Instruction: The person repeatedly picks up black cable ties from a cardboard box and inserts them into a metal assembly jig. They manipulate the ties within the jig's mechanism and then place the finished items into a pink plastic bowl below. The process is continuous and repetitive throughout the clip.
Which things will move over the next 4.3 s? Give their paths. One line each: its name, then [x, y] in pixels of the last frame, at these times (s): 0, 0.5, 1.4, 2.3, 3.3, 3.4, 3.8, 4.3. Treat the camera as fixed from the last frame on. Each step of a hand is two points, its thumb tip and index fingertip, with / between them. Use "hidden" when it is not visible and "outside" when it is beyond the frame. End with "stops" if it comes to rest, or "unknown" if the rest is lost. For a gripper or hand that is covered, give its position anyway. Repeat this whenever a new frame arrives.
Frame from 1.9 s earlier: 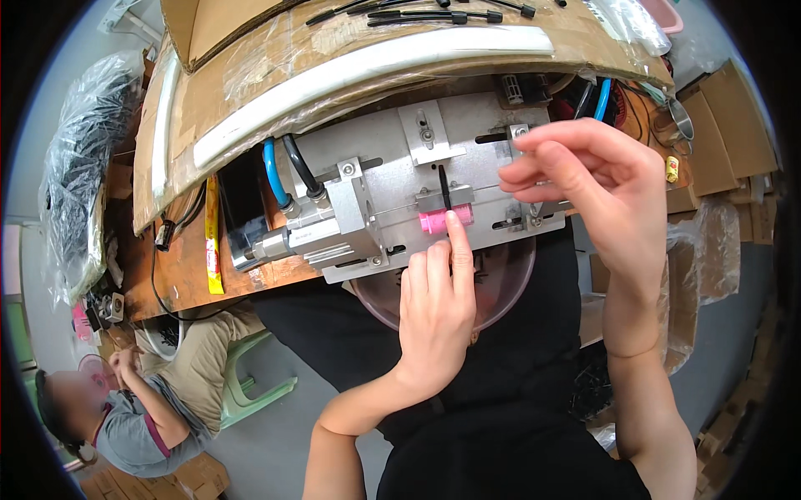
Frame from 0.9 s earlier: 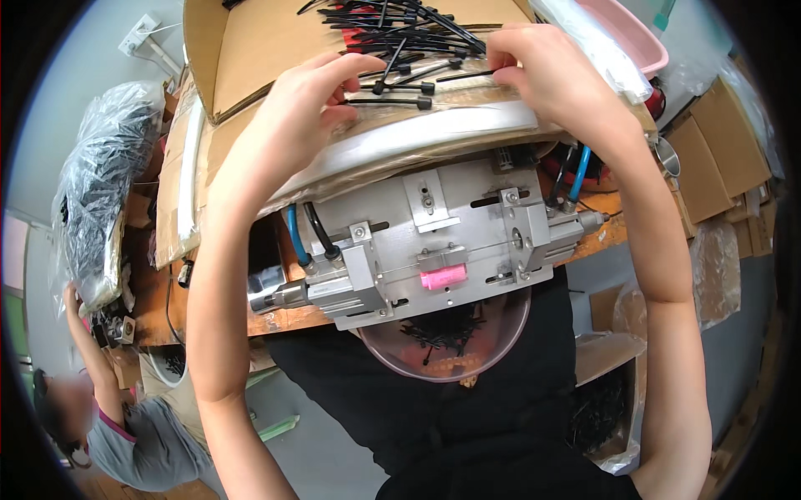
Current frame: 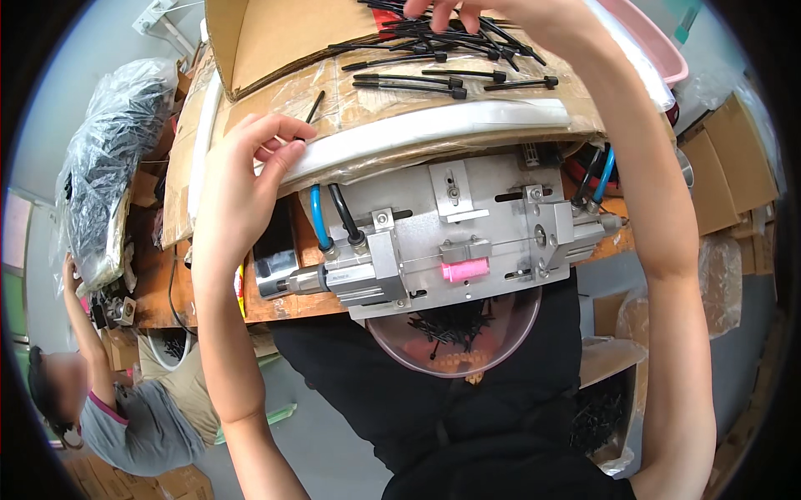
black cable tie: [312, 112] [294, 102] stops
black cable tie: [411, 87] [438, 103] [466, 249] [474, 266] hidden hidden hidden hidden
black cable tie: [408, 77] [408, 77] [408, 77] [408, 77] [466, 261] [464, 247] [467, 246] [472, 282]
black cable tie: hidden hidden hidden hidden hidden hidden [643, 90] [485, 271]
left hand: [303, 143]/[310, 127] [452, 113]/[425, 98] [461, 321]/[468, 266] [461, 162]/[453, 106] [452, 330]/[463, 276] [459, 325]/[470, 269] [463, 319]/[471, 263] [431, 35]/[438, 26]
right hand: outside outside [692, 185]/[670, 145] [505, 290]/[508, 239] outside outside [652, 73]/[622, 52] [483, 325]/[487, 273]

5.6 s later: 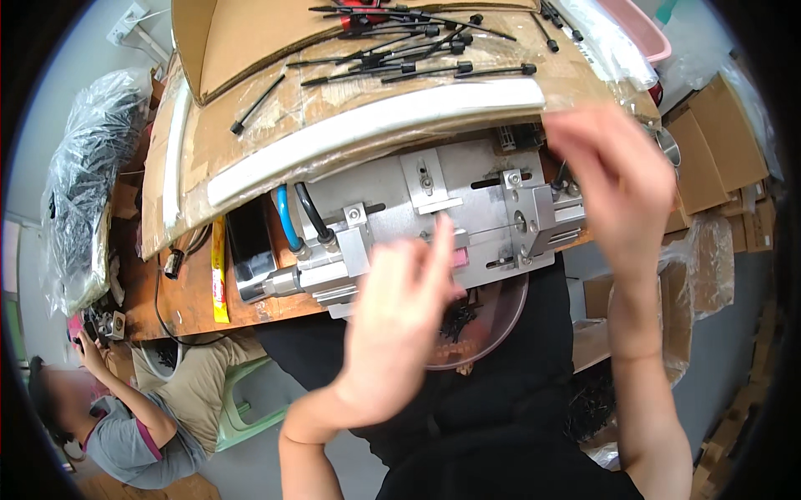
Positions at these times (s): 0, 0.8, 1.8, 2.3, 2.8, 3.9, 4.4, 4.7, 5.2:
black cable tie: [258, 104] hidden [250, 37] hidden hidden hidden hidden hidden hidden
black cable tie: hidden hidden hidden outside hidden [447, 249] hidden hidden hidden
left hand: [424, 283]/[439, 216] [416, 92]/[423, 64] [218, 56]/[236, 55] [387, 100]/[362, 52] [316, 204]/[300, 169] [430, 333]/[414, 273] [389, 4]/outside outside [535, 42]/[522, 24]
right hand: [550, 140]/[549, 120] [556, 32]/[549, 20] outside outside outside [458, 309]/[450, 258] [419, 46]/[407, 28] [371, 35]/[372, 36] outside

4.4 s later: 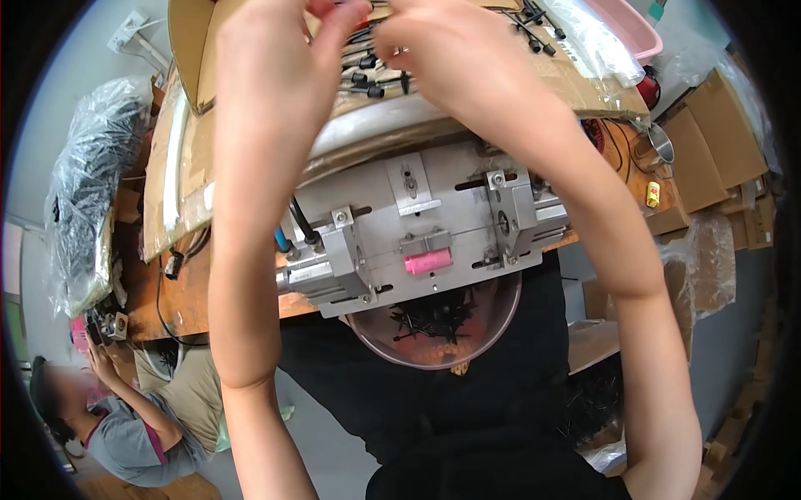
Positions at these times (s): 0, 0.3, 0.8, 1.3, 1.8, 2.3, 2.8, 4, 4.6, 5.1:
black cable tie: hidden hidden hidden [479, 172] [432, 214] [473, 266] [434, 239] hidden hidden hidden
black cable tie: hidden hidden hidden hidden hidden hidden hidden [528, 7] [462, 222] [437, 246]
left hand: [368, 20]/outside outside [517, 46]/[505, 29] [445, 193]/[449, 168] [397, 253]/[398, 227] [457, 341]/[456, 294] [457, 300]/[441, 246] [522, 67]/[527, 55] [448, 300]/[465, 244] [451, 318]/[444, 262]
right hand: [403, 56]/[391, 39] [362, 45]/[364, 46] outside [535, 112]/[514, 106] [486, 159]/[468, 160] [464, 239]/[455, 234] [523, 209]/[503, 205] [627, 115]/[616, 103] [482, 170]/[473, 174] [484, 213]/[468, 198]

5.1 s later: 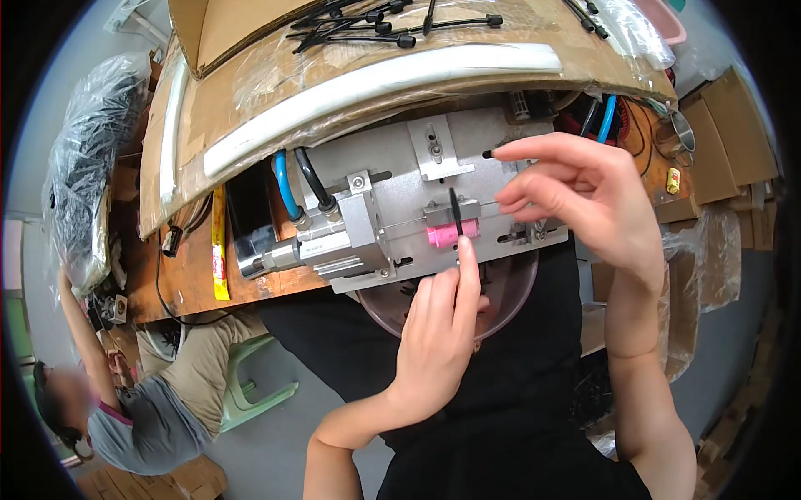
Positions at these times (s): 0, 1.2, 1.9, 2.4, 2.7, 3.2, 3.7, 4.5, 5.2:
black cable tie: hidden hidden outside [482, 173] [483, 190] [456, 208] [449, 208] hidden hidden
black cable tie: hidden hidden hidden hidden hidden hidden hidden [300, 37] [454, 209]
left hand: [471, 298]/[467, 237] [560, 103]/[580, 59] [543, 22]/[544, 6] [469, 259]/[484, 199] [464, 281]/[483, 222] [473, 283]/[461, 227] [464, 257]/[458, 183] [296, 115]/[290, 61] [453, 284]/[456, 223]
right hand: [519, 183]/[499, 165] outside [600, 18]/[596, 7] [517, 102]/[496, 94] [503, 134]/[493, 123] [534, 177]/[516, 162] [563, 129]/[554, 112] outside [630, 130]/[621, 84]

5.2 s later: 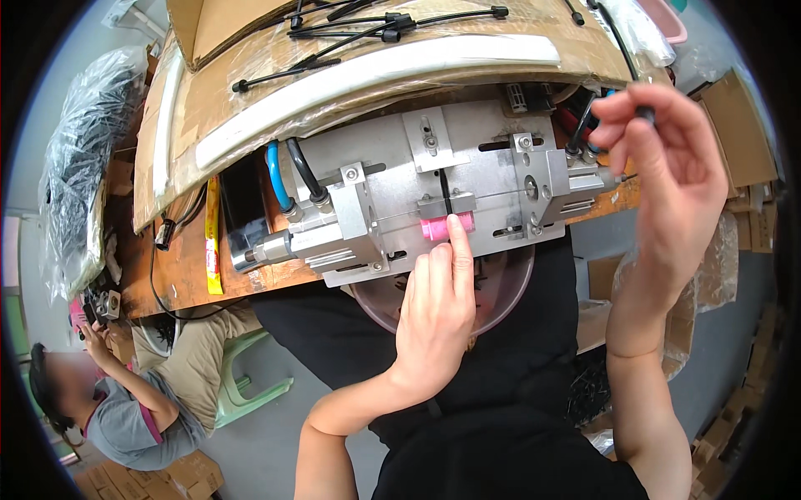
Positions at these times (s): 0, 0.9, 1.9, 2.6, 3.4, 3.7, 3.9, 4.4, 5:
black cable tie: [463, 15] [463, 15] [463, 15] [449, 22] [445, 221] [447, 214] [444, 198] hidden hidden
black cable tie: [622, 50] [437, 215] hidden hidden hidden hidden hidden hidden hidden
black cable tie: [285, 72] [307, 125] hidden hidden hidden hidden hidden hidden hidden
black cable tie: hidden hidden hidden [440, 208] [444, 263] hidden hidden hidden hidden
black cable tie: hidden hidden hidden hidden hidden [373, 72] [418, 172] [444, 204] [452, 227]
left hand: [446, 279]/[449, 217] [340, 256]/[328, 173] [393, 30]/[365, 18] [442, 296]/[450, 229] [383, 40]/[350, 38] [386, 96]/[375, 57] [430, 261]/[432, 200] [444, 286]/[449, 226] [316, 49]/[321, 19]
right hand: [626, 121]/[617, 75] [463, 176]/[435, 133] [475, 283]/[459, 238] [494, 12]/[490, 9] [461, 285]/[451, 232] [461, 280]/[450, 224] [478, 281]/[477, 218] [533, 245]/[543, 196] [479, 31]/[469, 8]

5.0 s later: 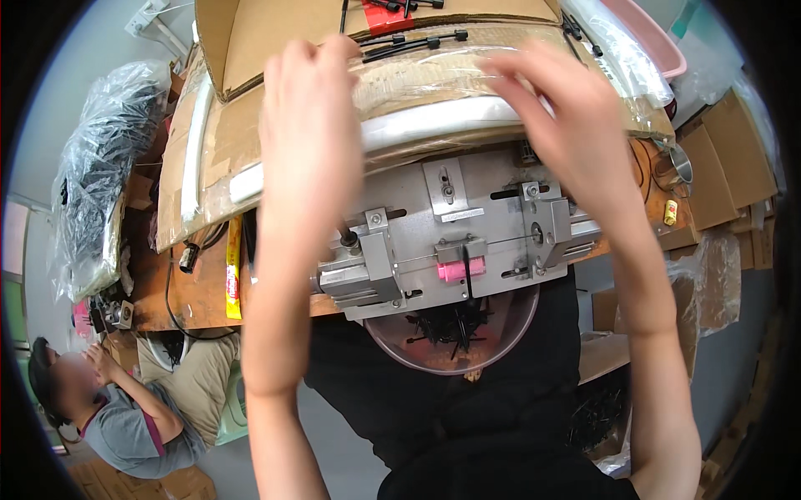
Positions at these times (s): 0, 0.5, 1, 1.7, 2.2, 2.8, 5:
black cable tie: hidden [320, 95] [380, 157] [458, 248] [466, 278] hidden hidden
black cable tie: hidden [332, 65] [332, 65] [332, 65] [332, 65] [362, 127] hidden
black cable tie: [419, 41] [408, 69] [438, 50] [627, 116] [502, 257] [464, 256] hidden
black cable tie: [400, 51] [417, 77] [428, 79] [428, 79] [428, 79] [428, 79] hidden
left hand: [345, 96]/[351, 66] [300, 85]/[304, 55] [342, 128]/[341, 112] [453, 320]/[459, 261] [428, 263]/[440, 191] [376, 226]/[373, 144] [465, 304]/[489, 270]
right hand: [497, 89]/[489, 66] [432, 53]/[431, 52] [497, 62]/[494, 44] [656, 177]/[636, 134] [502, 317]/[508, 273] [476, 315]/[474, 266] [538, 208]/[528, 197]

